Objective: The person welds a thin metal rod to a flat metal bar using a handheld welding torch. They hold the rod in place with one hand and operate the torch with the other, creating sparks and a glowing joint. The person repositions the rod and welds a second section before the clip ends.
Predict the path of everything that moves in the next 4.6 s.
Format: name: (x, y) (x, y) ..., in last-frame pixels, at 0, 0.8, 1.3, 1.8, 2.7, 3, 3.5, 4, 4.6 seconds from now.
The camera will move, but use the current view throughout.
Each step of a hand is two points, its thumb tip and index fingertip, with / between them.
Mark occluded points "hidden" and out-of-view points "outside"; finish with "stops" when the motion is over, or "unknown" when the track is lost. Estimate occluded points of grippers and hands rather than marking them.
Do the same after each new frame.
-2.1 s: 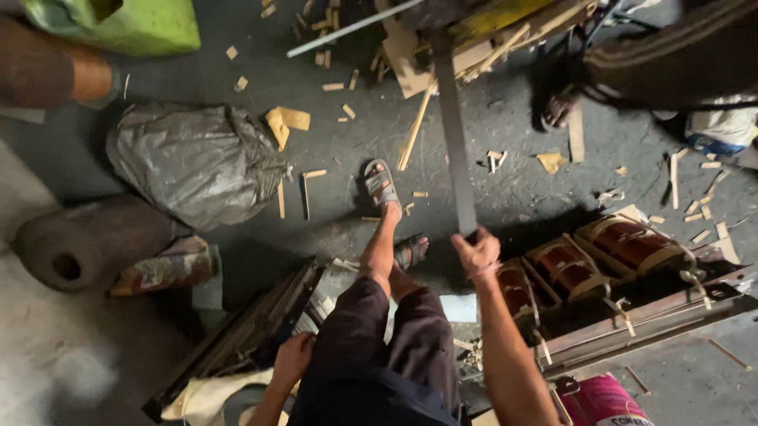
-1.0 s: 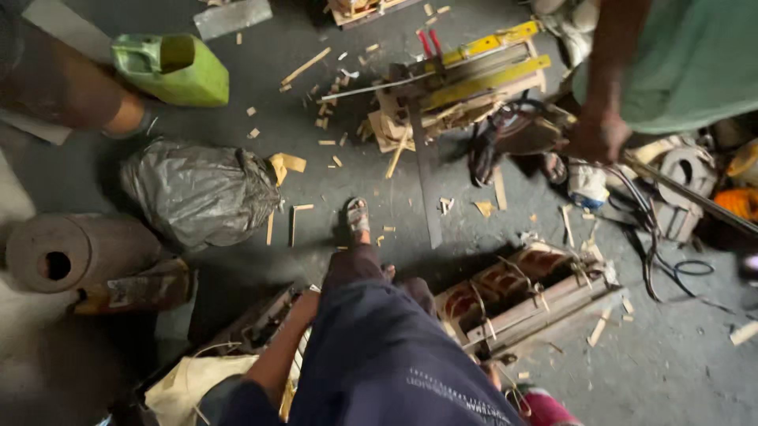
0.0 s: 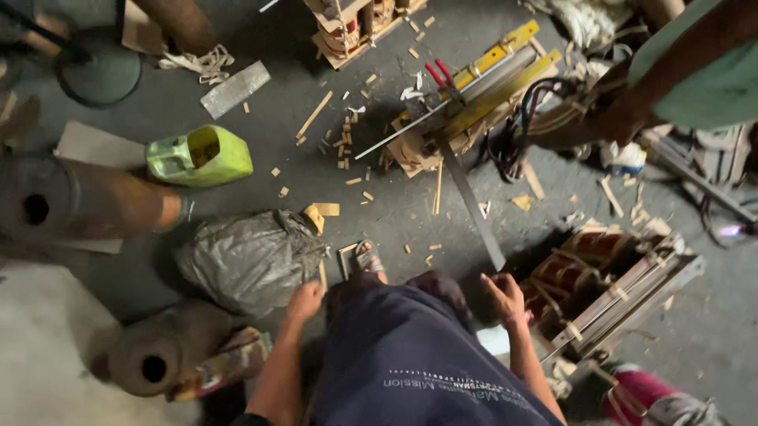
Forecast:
flat metal bar with square end plate: (464, 189) (464, 189) (464, 189) (464, 189) (464, 189) (464, 189) (445, 186) (452, 201) (444, 220)
red-handled pliers: (445, 82) (445, 82) (445, 82) (452, 83) (448, 128) (436, 137) (492, 209) (554, 337) (519, 358)
left hand: (324, 284)/(319, 290) (347, 206)/(347, 201) (445, 104)/(449, 95) (427, 113)/(437, 99) (488, 255)/(486, 252) (492, 240)/(490, 239) (463, 237)/(462, 240) (459, 227)/(463, 233) (446, 234)/(450, 242)
right hand: (483, 277)/(488, 280) (498, 277)/(502, 285) (445, 345)/(445, 352) (445, 253)/(452, 260) (438, 172)/(435, 177) (429, 171)/(425, 179) (485, 248)/(483, 251) (544, 368)/(541, 372) (500, 379)/(500, 381)

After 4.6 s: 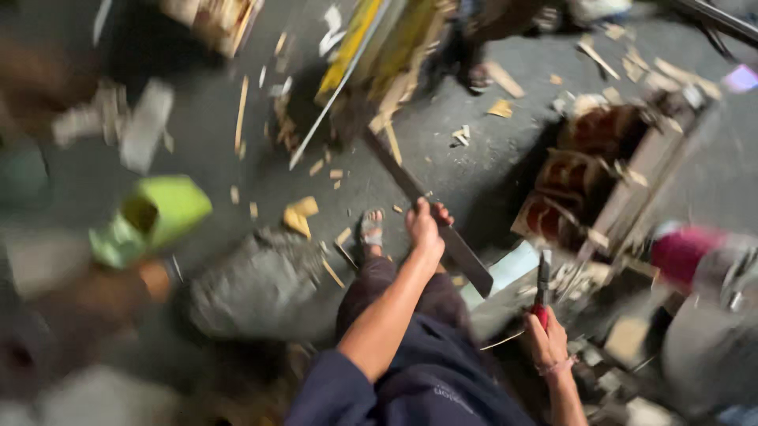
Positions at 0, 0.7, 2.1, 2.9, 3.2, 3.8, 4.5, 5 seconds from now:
flat metal bar with square end plate: (409, 187) (442, 288) (756, 424) outside outside outside outside outside
red-handled pliers: (541, 296) (493, 395) outside outside outside outside outside outside
left hand: (420, 196)/(428, 201) (442, 270)/(446, 278) outside/(666, 418) outside outside (729, 227)/(714, 225) (751, 179)/(745, 180) (690, 134)/(683, 137)
right hand: (530, 315)/(532, 314) (458, 376)/(447, 374) outside outside outside outside outside outside

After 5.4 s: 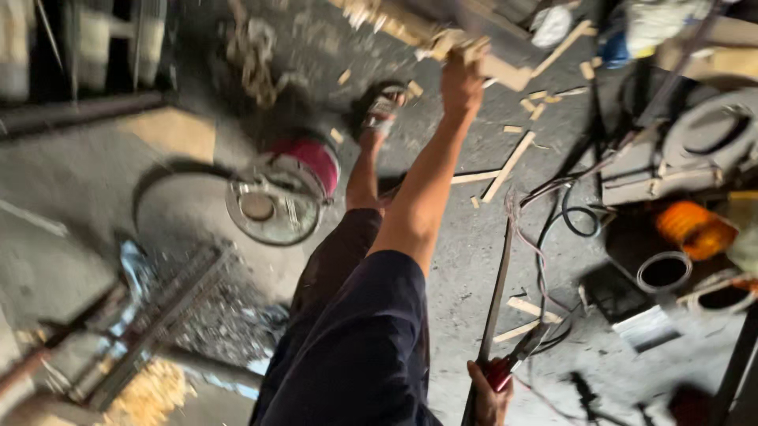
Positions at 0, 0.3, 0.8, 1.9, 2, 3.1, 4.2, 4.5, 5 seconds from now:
flat metal bar with square end plate: (499, 290) (493, 288) (506, 246) (496, 196) (492, 195) (380, 206) (439, 249) (441, 238) (442, 245)
red-handled pliers: (515, 357) (517, 356) (551, 311) hidden hidden (393, 259) (452, 300) (458, 293) (454, 293)
pink paint bucket: (284, 189) (284, 189) (284, 189) (260, 167) (258, 164) (192, 129) stops
left hand: (484, 52)/(479, 39) (465, 33)/(469, 38) (384, 163)/(382, 158) (273, 215)/(272, 215) (266, 213)/(265, 212) (281, 151)/(285, 138) outside outside outside
right hand: (471, 366)/(488, 363) (474, 366)/(492, 366) (510, 330)/(527, 321) (497, 268)/(520, 249) (493, 267)/(516, 249) (370, 281)/(390, 271) (420, 307)/(437, 305) stops

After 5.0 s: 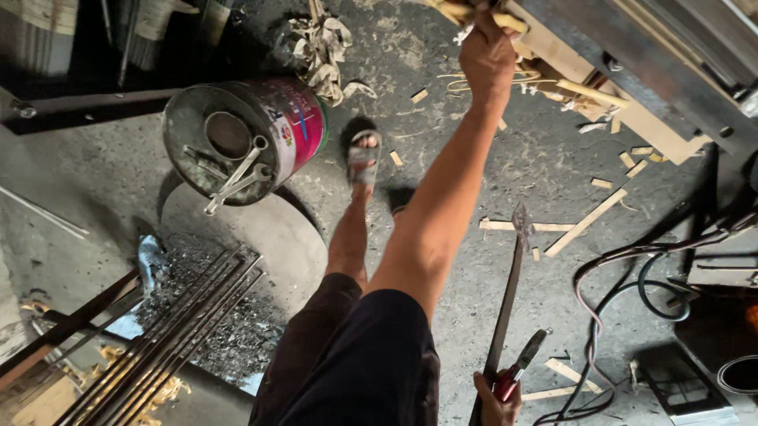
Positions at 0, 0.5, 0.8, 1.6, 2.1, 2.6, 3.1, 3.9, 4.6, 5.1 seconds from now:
flat metal bar with square end plate: (506, 308) (487, 287) (474, 285) (534, 308) (530, 203) (531, 188) (543, 179) (512, 177) (526, 165) (534, 161)
red-handled pliers: (516, 369) (491, 358) (476, 357) (392, 423) (419, 334) (417, 305) (432, 288) (508, 257) (418, 239) (404, 222)
left hand: (492, 7)/(510, 20) outside outside (351, 46)/(349, 12) (390, 258)/(396, 252) (353, 233)/(357, 227) (364, 280)/(369, 280) (396, 269)/(389, 281) (406, 271)/(405, 250) (379, 256)/(398, 239)
right hand: (477, 373)/(497, 375) (446, 353)/(465, 357) (429, 347)/(449, 352) (370, 391)/(395, 397) (403, 322)/(442, 326) (404, 293)/(440, 298) (415, 280)/(450, 284) (479, 267)/(483, 257) (418, 273)/(421, 262) (423, 240)/(443, 251)

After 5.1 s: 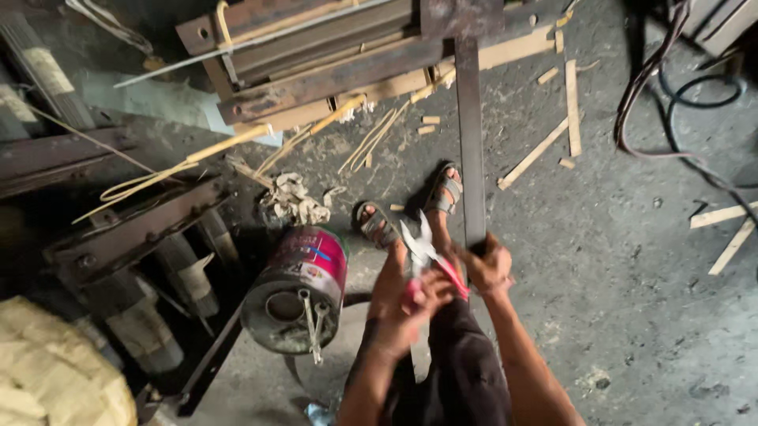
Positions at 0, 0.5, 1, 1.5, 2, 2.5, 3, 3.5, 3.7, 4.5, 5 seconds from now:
flat metal bar with square end plate: (470, 130) (518, 206) (541, 225) (537, 224) (519, 225) (507, 212) (498, 208) (501, 212) (508, 208) (538, 195) (535, 200)
red-handled pliers: (426, 260) (391, 44) (402, 4) outside outside (298, 25) (317, 24) (321, 26) (303, 39) (206, 78) (231, 75)
thin metal rod: (278, 32) (278, 32) (269, 44) (247, 52) (271, 47) (327, 22) (326, 23) (328, 24) (317, 19) (308, 27) (294, 30)
left hand: (432, 300)/(435, 274) (382, 93)/(377, 85) (387, 42)/(380, 29) (385, 26)/(375, 14) (389, 24)/outside (284, 63)/(280, 53) (311, 57)/(299, 39) (316, 63)/(298, 48) (290, 77)/(281, 65) (225, 91)/(217, 81) (235, 96)/(216, 97)
right hand: (458, 254)/(481, 245) (506, 341)/(524, 344) (501, 362)/(511, 361) (487, 358)/(495, 355) (475, 356)/(485, 352) (479, 351)/(488, 346) (479, 350)/(487, 356) (479, 355)/(490, 355) (489, 352)/(501, 344) (522, 348)/(532, 342) (513, 352)/(526, 341)

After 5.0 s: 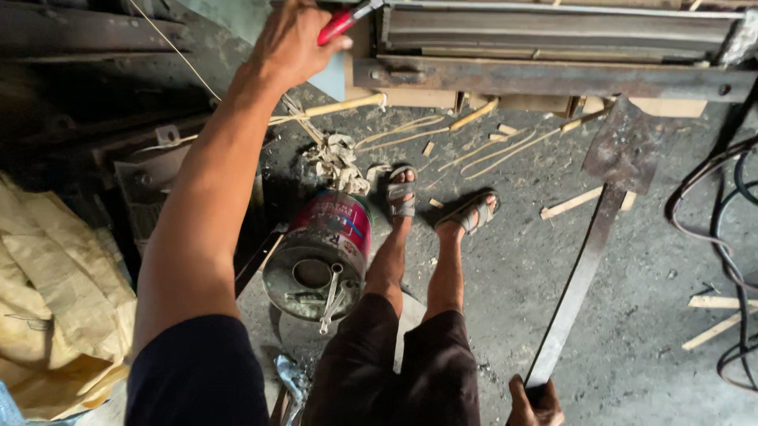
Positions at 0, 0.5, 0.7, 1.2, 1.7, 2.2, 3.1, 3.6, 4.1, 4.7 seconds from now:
flat metal bar with square end plate: (592, 248) (587, 270) (590, 213) (587, 190) (584, 191) (609, 195) (574, 178) (593, 169) stops
red-handled pliers: (351, 17) (279, 66) (251, 71) (331, 217) (359, 251) (368, 266) (407, 278) (433, 284) (502, 302) (487, 105)
left hand: (346, 42)/(324, 35) (306, 85)/(293, 68) (288, 108)/(285, 104) (345, 247)/(345, 241) (371, 277)/(369, 269) (380, 287)/(375, 285) (413, 302)/(403, 298) (437, 313)/(426, 300) (364, 115)/(360, 109) outside
right hand: (514, 379)/(528, 372) (517, 375)/(531, 366) (517, 344)/(525, 345) (508, 307)/(516, 318) (506, 304)/(514, 311) (533, 324)/(546, 327) (492, 282)/(504, 291) (514, 290)/(550, 294) (487, 287)/(489, 282) (490, 112)/(485, 77)

